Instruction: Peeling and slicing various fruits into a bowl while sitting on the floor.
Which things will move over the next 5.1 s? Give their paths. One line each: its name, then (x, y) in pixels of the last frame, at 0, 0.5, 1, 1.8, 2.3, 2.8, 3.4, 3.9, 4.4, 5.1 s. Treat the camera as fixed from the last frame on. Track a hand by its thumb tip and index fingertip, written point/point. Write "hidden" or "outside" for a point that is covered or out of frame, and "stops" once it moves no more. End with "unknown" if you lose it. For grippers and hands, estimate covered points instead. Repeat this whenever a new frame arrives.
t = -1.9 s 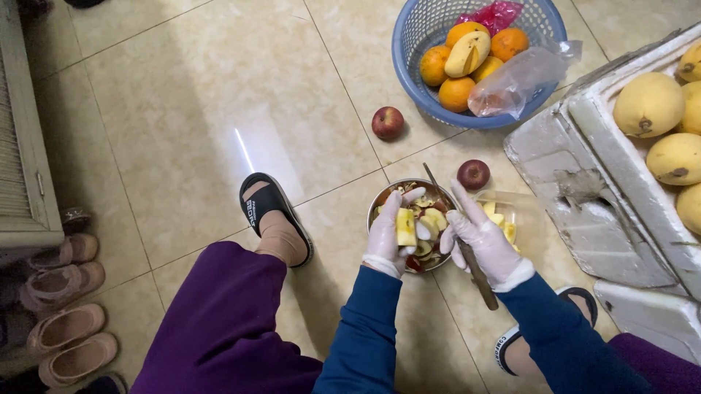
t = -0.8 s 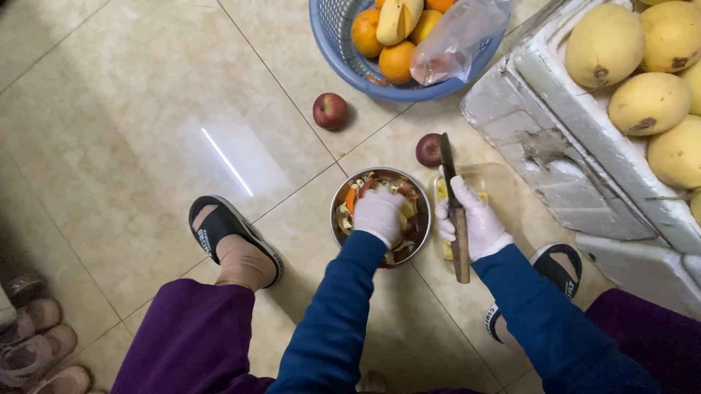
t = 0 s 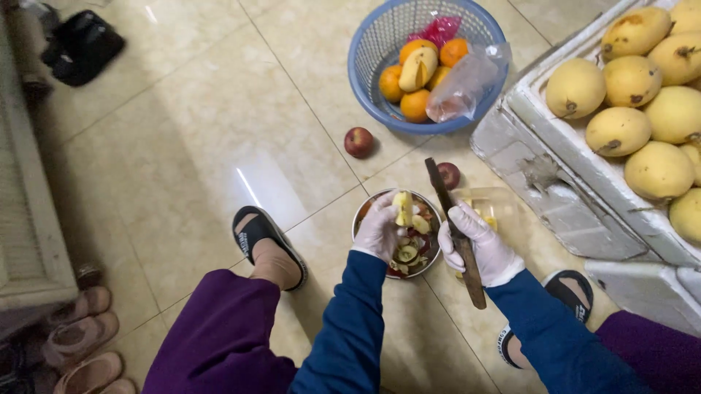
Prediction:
knife with wooden handle: (457, 233) (435, 298) (419, 305) (415, 291) (413, 293) (427, 280) (426, 271) (435, 270) (421, 268) (431, 265)
peeled apple wedge: (403, 208) (399, 253) (386, 250) (385, 253) (389, 251) (398, 242) (395, 237) (400, 230) (395, 227) (390, 233)
left hand: (399, 204)/(399, 192) (390, 224)/(394, 219) (374, 225)/(403, 217) (378, 228)/(407, 226) (379, 226)/(393, 225) (390, 236)/(406, 219) (415, 242)/(400, 219) (414, 243)/(393, 213) (406, 237)/(380, 218) (390, 246)/(380, 217)
right hand: (456, 211)/(437, 209) (411, 292)/(403, 241) (386, 319)/(385, 257) (397, 297)/(394, 247) (393, 282)/(391, 239) (417, 267)/(407, 225) (384, 275)/(398, 216) (413, 252)/(419, 215) (401, 265)/(414, 213) (412, 245)/(415, 212)

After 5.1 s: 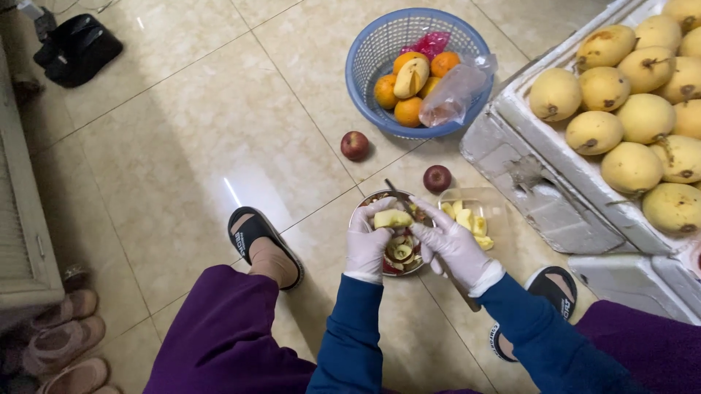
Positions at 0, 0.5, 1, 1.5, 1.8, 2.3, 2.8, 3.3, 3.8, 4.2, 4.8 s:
knife with wooden handle: (432, 245) (422, 268) (433, 257) (455, 229) (444, 229) (433, 258) (436, 311) (430, 302) (422, 295) stops
peeled apple wedge: (392, 219) (405, 213) hidden hidden hidden hidden hidden hidden hidden hidden hidden
peeled apple wedge: hidden hidden hidden hidden (404, 209) (398, 219) (399, 250) (397, 252) (392, 252) (393, 255) (389, 249)
left hand: (392, 230)/(383, 204) (405, 223)/(403, 197) (391, 190)/(392, 190) (414, 228)/(418, 225) (410, 216)/(401, 208) (389, 210)/(392, 208) (386, 242)/(394, 237) (388, 243)/(400, 239) (381, 237)/(396, 235) (382, 233)/(398, 230) (377, 232)/(385, 217)
right hand: (415, 226)/(416, 198) (407, 240)/(404, 238) (424, 222)/(421, 217) (455, 203)/(447, 210) (439, 207)/(433, 203) (416, 266)/(412, 219) (400, 325)/(400, 256) (393, 315)/(397, 258) (401, 306)/(402, 244) (405, 295)/(405, 241) (403, 309)/(410, 235)

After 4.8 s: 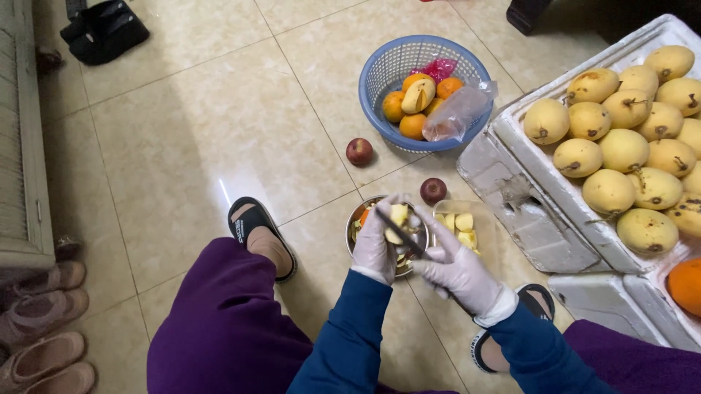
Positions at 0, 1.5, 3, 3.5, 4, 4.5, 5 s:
peeled apple wedge: (396, 222) (404, 210) (408, 209) (411, 208) (411, 210) (405, 211) (391, 218)
left hand: (388, 204)/(395, 195) (385, 210)/(393, 188) (392, 206)/(390, 184) (398, 210)/(395, 182) (407, 214)/(414, 185) (401, 215)/(408, 190) (388, 211)/(395, 196)
right hand: (409, 269)/(418, 207) (408, 252)/(422, 204) (404, 250)/(416, 203) (410, 245)/(418, 198) (414, 245)/(417, 203) (412, 247)/(411, 209) (412, 235)/(409, 205)

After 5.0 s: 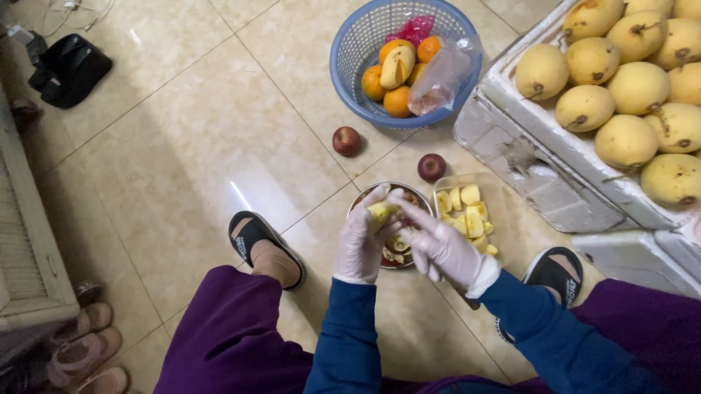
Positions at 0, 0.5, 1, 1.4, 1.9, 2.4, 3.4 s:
knife with wooden handle: (432, 256) (408, 252) (412, 238) (409, 239) (427, 271) (416, 267) (411, 251)
peeled apple wedge: (380, 214) (366, 221) (363, 222) (362, 217) hidden hidden hidden
dark red apple: (432, 167) (432, 167) (432, 167) (432, 167) (432, 167) (432, 167) (405, 150)
left hand: (373, 210)/(382, 188) (347, 211)/(363, 195) (345, 212)/(362, 194) (339, 209)/(355, 192) (435, 191)/(431, 185) (418, 164)/(419, 162) (398, 139)/(405, 139)
right hand: (403, 232)/(397, 197) (383, 230)/(382, 200) (397, 217)/(390, 202) (395, 217)/(390, 202) (396, 241)/(394, 236) (395, 243)/(391, 245) (409, 215)/(402, 213)

